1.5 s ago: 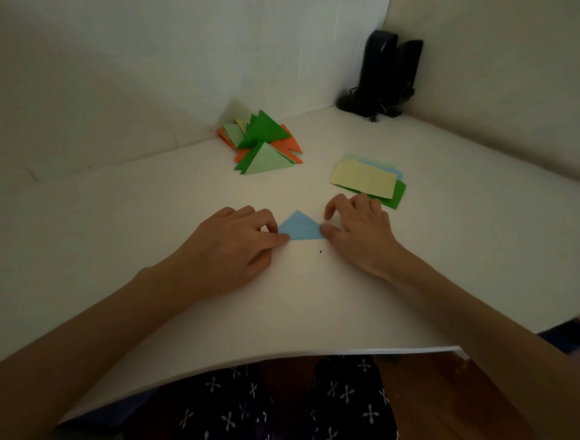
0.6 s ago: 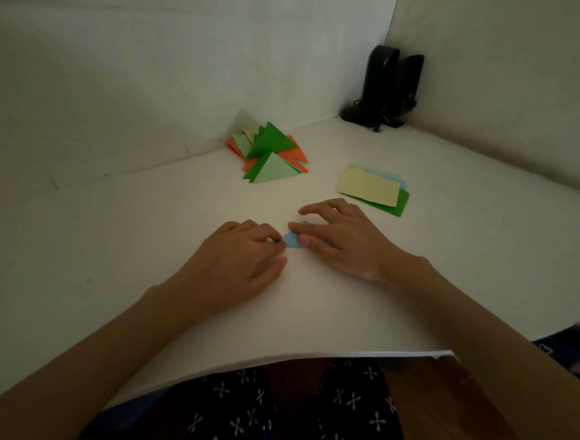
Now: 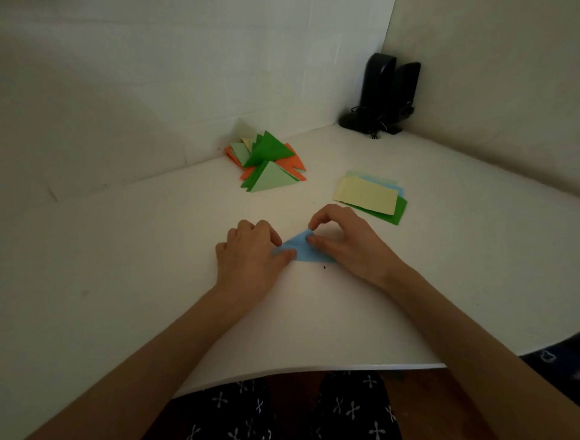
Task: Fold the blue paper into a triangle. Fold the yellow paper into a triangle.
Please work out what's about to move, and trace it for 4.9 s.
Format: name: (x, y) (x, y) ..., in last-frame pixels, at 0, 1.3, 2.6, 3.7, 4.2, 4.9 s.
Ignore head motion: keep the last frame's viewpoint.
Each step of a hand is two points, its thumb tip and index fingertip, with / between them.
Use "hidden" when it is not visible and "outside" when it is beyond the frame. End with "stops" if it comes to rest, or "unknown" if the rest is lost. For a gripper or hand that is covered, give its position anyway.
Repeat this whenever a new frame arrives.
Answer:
blue paper: (305, 249) (269, 175) (267, 181) stops
yellow paper: (367, 195) (339, 197) (308, 236) (311, 234) (324, 222) (327, 223)
left hand: (291, 240)/(277, 234) (298, 213)/(289, 181) (283, 232)/(268, 236) (293, 234)/(290, 218) (297, 227)/(302, 212) (298, 222)/(298, 212)
right hand: (309, 236)/(309, 230) (347, 202)/(344, 199) (322, 237)/(332, 248) (319, 232)/(331, 243) (327, 212)/(325, 209) (325, 211)/(324, 213)

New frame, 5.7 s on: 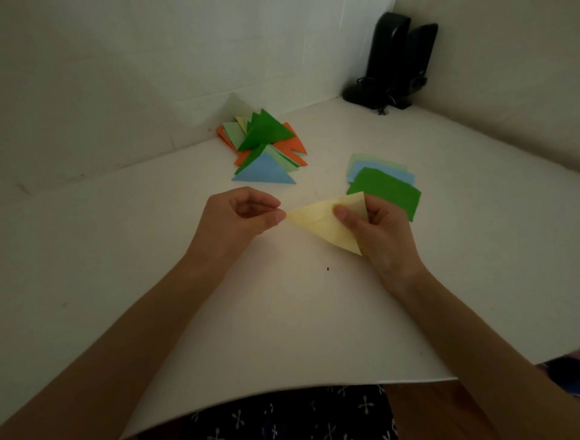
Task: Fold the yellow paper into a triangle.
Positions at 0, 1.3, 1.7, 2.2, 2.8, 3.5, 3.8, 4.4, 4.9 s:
yellow paper: (332, 222) (312, 186) (311, 205) (311, 225) (309, 225) (312, 229) (313, 229) (320, 232) (327, 231)
left hand: (283, 214)/(281, 203) (275, 189)/(278, 203) (276, 197)/(277, 212) (304, 245)/(298, 233) (307, 261)/(301, 242) (299, 247)/(283, 249) (295, 234)/(276, 242) (280, 246)/(294, 252) (283, 255)/(294, 254)
right hand: (333, 208)/(335, 217) (344, 201)/(343, 211) (340, 238)/(319, 201) (319, 227)/(315, 223) (319, 243)/(321, 244) (323, 244)/(325, 245) (319, 232)/(335, 239) (325, 224)/(332, 219) (368, 230)/(337, 221)

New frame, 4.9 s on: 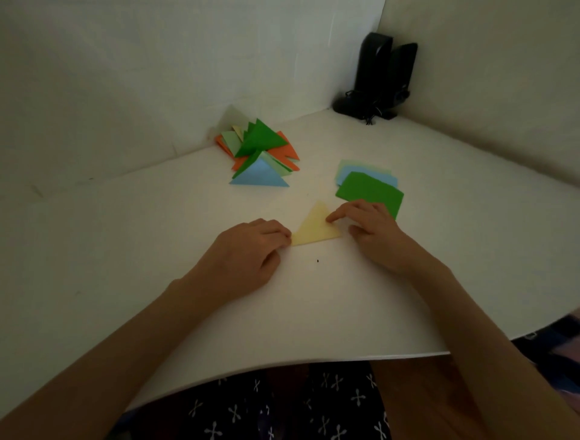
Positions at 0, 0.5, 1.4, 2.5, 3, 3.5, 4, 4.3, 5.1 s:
yellow paper: (317, 228) (306, 229) (310, 216) (310, 218) (315, 234) (312, 239) (317, 238) (310, 230) (307, 223)
left hand: (276, 248)/(287, 248) (286, 243)/(288, 238) (267, 242)/(292, 241) (278, 246)/(297, 248) (286, 243)/(296, 241) (299, 240)/(298, 218) (300, 243)/(299, 244) (302, 241)/(298, 242) (293, 233)/(285, 234)
right hand: (355, 228)/(326, 219) (312, 240)/(308, 234) (302, 244)/(305, 246) (304, 242)/(312, 240) (322, 252)/(313, 235) (314, 234)/(304, 224) (304, 218)/(305, 210) (315, 261)/(313, 242) (319, 234)/(321, 239)

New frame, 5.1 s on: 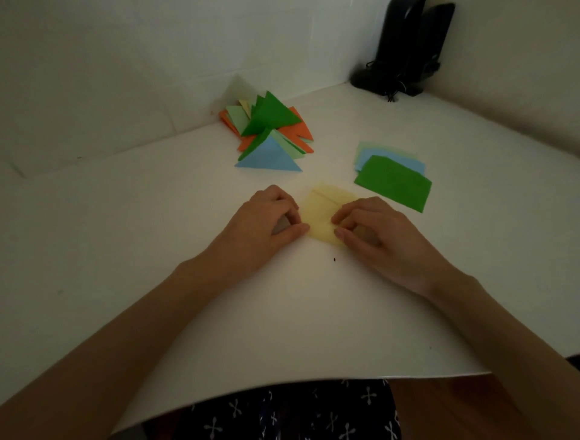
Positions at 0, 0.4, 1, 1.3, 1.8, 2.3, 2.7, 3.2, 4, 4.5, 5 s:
yellow paper: (323, 215) (324, 214) (336, 220) (332, 214) (340, 215) (348, 217) (350, 209) (326, 195) (291, 212) (294, 217) (281, 216)
left hand: (306, 226)/(297, 228) (301, 220)/(301, 214) (311, 235)/(312, 229) (313, 238)/(311, 226) (319, 241)/(319, 235) (310, 218)/(319, 211) (320, 219)/(323, 218) (303, 196)/(301, 206) (261, 229)/(272, 228) (265, 246)/(271, 238) (255, 257)/(245, 240)
right hand: (337, 230)/(338, 233) (335, 230)/(340, 223) (384, 247)/(360, 240) (355, 228)/(353, 223) (339, 241)/(337, 235) (344, 230)/(366, 169) (358, 204)/(359, 206) (315, 211)/(325, 194) (300, 247)/(293, 229) (324, 234)/(323, 216) (293, 233)/(295, 234)

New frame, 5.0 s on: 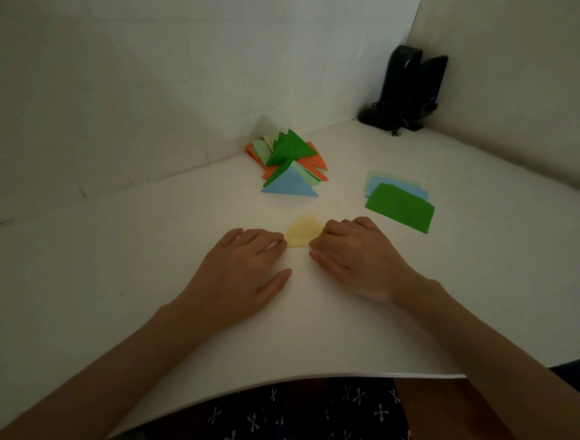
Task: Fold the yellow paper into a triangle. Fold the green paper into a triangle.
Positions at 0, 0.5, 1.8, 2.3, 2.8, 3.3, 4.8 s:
yellow paper: (304, 233) (305, 222) (299, 183) stops
green paper: (401, 207) (401, 207) (352, 245) (328, 228) (307, 225) (307, 212) (336, 219)
left hand: (281, 268)/(270, 254) (286, 258)/(272, 251) (298, 230)/(311, 228) (310, 219)/(310, 222) (294, 231)/(302, 204) (287, 227)/(302, 203) (290, 216)/(293, 208)
right hand: (314, 248)/(314, 250) (342, 204)/(341, 190) (348, 239)/(350, 240) (342, 231)/(340, 232) (309, 263)/(305, 234) (323, 231)/(319, 230) (335, 218)/(333, 212)

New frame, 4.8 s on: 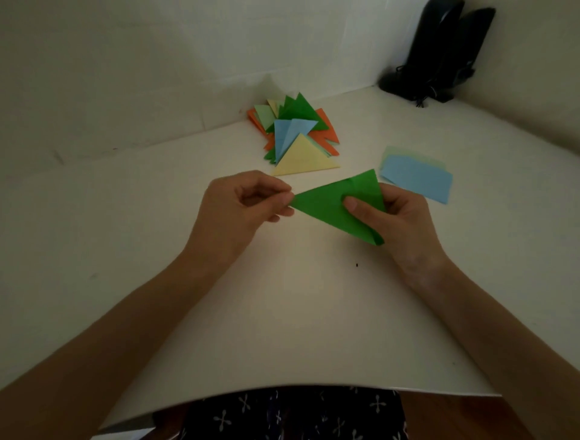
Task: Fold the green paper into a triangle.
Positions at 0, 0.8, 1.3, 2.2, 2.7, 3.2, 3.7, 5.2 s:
green paper: (344, 204) (306, 182) (315, 206) (321, 218) (319, 218) (321, 220) stops
left hand: (291, 196)/(294, 188) (281, 181)/(286, 178) (291, 194)/(290, 186) (301, 259)/(310, 257) (300, 259)/(316, 250) (306, 260)/(315, 255) (317, 244)/(315, 242) (304, 234)/(301, 232)
right hand: (343, 202)/(341, 194) (320, 225)/(331, 191) (329, 220)/(318, 214) (325, 241)/(328, 246) (323, 241)/(330, 241) (341, 243)/(318, 230) (330, 256)/(315, 229) (326, 241)/(322, 237)

